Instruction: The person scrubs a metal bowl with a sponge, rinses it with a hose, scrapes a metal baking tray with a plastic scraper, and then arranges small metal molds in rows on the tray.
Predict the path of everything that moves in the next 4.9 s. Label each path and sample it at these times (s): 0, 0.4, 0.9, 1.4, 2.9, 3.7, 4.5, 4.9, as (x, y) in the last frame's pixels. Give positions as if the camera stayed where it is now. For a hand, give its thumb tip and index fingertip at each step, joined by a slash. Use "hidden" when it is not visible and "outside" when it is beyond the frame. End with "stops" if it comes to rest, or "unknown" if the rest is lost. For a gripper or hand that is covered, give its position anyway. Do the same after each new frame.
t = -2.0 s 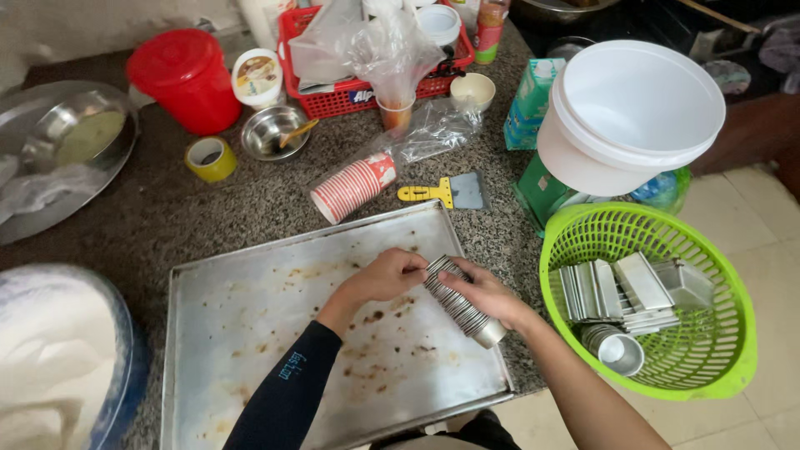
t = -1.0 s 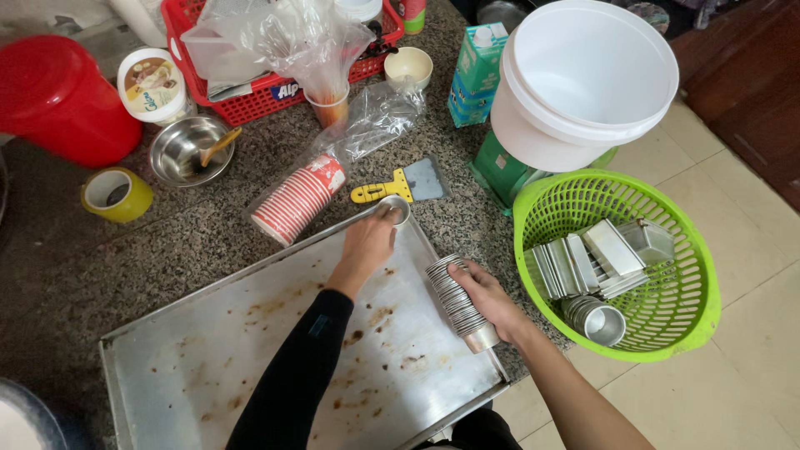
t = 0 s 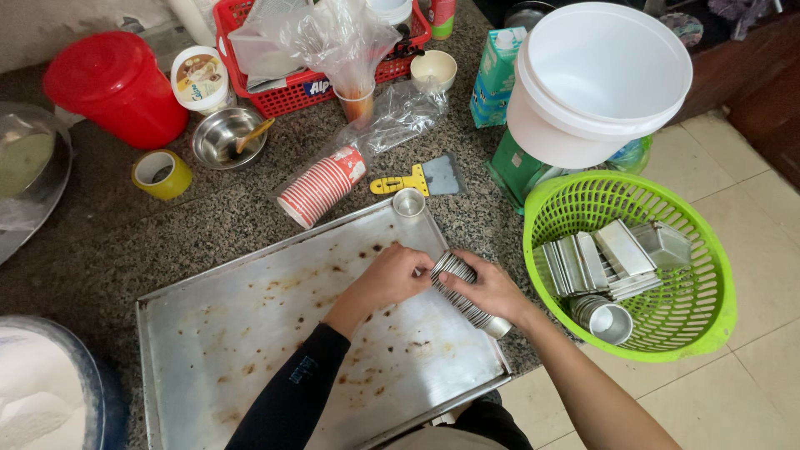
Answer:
stack of small metal molds: (470, 295) (473, 298) (490, 304) (478, 296) (492, 322) (527, 361) (523, 361) (527, 368)
left hand: (428, 278)/(431, 271) (423, 251)/(420, 248) (417, 251)/(420, 246) (443, 266)/(451, 257) (441, 281)/(443, 265) (446, 318)/(448, 319) (472, 332)/(476, 310) (484, 355)/(483, 356)
right hand: (441, 279)/(455, 251) (453, 275)/(466, 254) (477, 272)/(489, 262) (456, 274)/(473, 256) (476, 291)/(493, 279) (503, 338)/(510, 316) (493, 333)/(508, 307) (493, 351)/(501, 319)

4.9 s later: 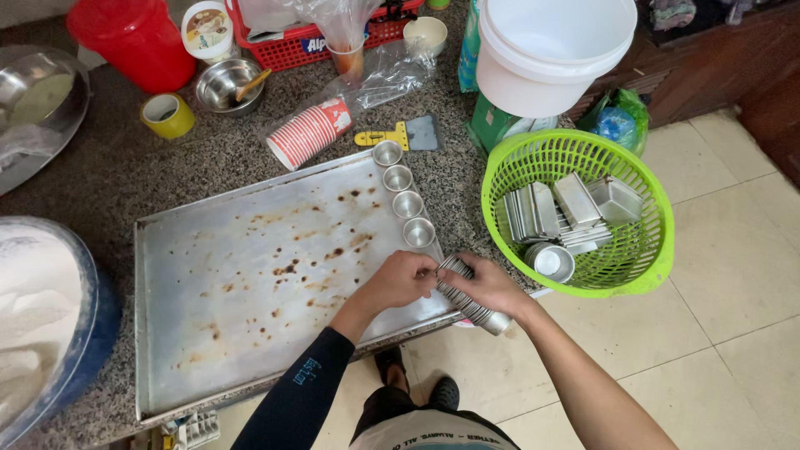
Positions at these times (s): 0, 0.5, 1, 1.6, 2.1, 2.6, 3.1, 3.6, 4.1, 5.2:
stack of small metal molds: (472, 296) (488, 314) (493, 319) (494, 320) (502, 334) (514, 334) (453, 256) (378, 234) (363, 228) (402, 203)
left hand: (433, 279)/(433, 282) (423, 276)/(427, 273) (426, 284)/(432, 276) (459, 303)/(461, 297) (437, 314)/(433, 304) (447, 325)/(444, 318) (463, 320)/(442, 242) (335, 205)/(333, 177) (326, 215)/(332, 209) (354, 181)/(357, 178)
right hand: (440, 275)/(457, 256) (468, 279)/(466, 283) (480, 281)/(473, 276) (471, 291)/(465, 280) (476, 296)/(473, 286) (499, 292)/(490, 303) (478, 214)/(440, 224) (372, 195)/(358, 200) (345, 198)/(351, 206) (410, 161)/(391, 184)

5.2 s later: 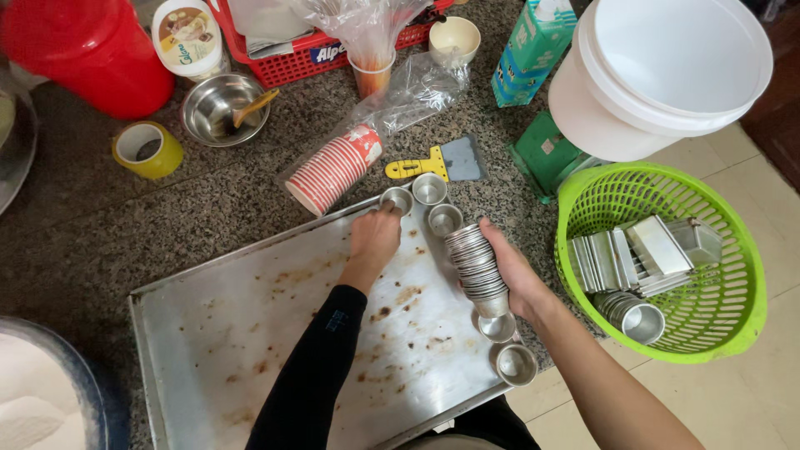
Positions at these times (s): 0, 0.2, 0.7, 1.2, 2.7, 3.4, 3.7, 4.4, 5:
stack of small metal molds: (476, 269) (474, 269) (434, 277) (435, 276) (400, 266) (421, 280) (411, 281) (384, 293) (386, 290)
left hand: (392, 224)/(395, 220) (394, 226)/(397, 215) (404, 261)/(405, 263) (362, 239)/(363, 238) (335, 250)/(327, 246) (333, 251)/(335, 242) (348, 259)/(348, 245) (296, 268)/(298, 260) (320, 272)/(320, 254)
right hand: (485, 220)/(457, 243) (480, 220)/(458, 241) (416, 239)/(408, 249) (431, 235)/(416, 257) (376, 233)/(371, 235) (403, 242)/(399, 260) (391, 245)/(388, 263) (360, 261)/(362, 274) (365, 258)/(363, 270)

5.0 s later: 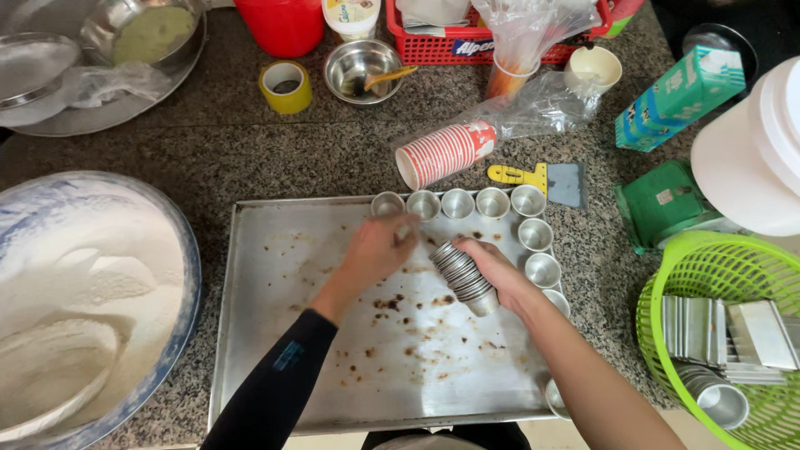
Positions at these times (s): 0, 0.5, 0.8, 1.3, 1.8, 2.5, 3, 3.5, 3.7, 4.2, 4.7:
stack of small metal molds: (464, 276) (434, 276) (429, 274) (444, 273) (431, 268) (426, 271) (416, 270) (409, 273) (411, 274) (407, 275) (388, 277)
small round metal mold: hidden hidden (388, 242) (351, 208) stops
left hand: (411, 238)/(416, 222) (399, 273)/(400, 267) (383, 261)/(384, 248) (354, 228)/(354, 223) (394, 247)/(402, 235) (318, 227)/(321, 225) (363, 238)/(367, 223) (281, 227)/(282, 215) (286, 231)/(288, 223) (289, 229)/(289, 224) (348, 272)/(360, 248)
right hand: (455, 240)/(446, 252) (420, 249)/(411, 257) (414, 242)/(405, 251) (431, 239)/(423, 252) (414, 237)/(407, 249) (413, 236)/(400, 252) (403, 241)/(390, 245) (391, 242)/(379, 246) (391, 242)/(379, 249) (387, 244)/(377, 251) (366, 247)/(358, 252)

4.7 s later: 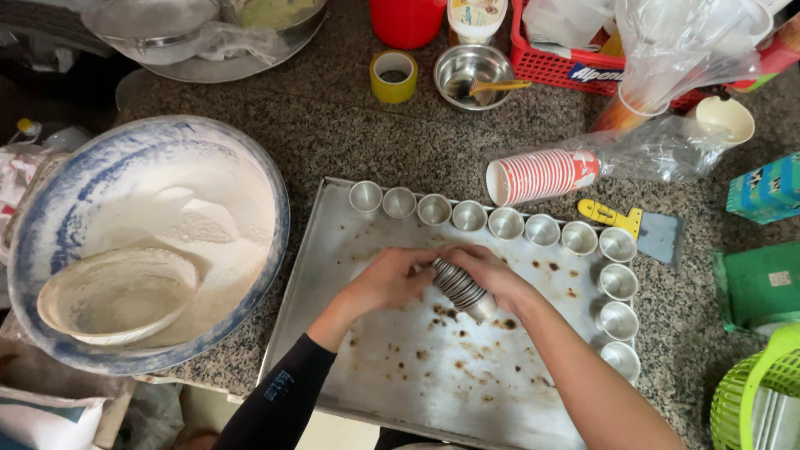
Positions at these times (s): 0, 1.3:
left hand: (431, 274)/(446, 253) (338, 211)/(338, 205)

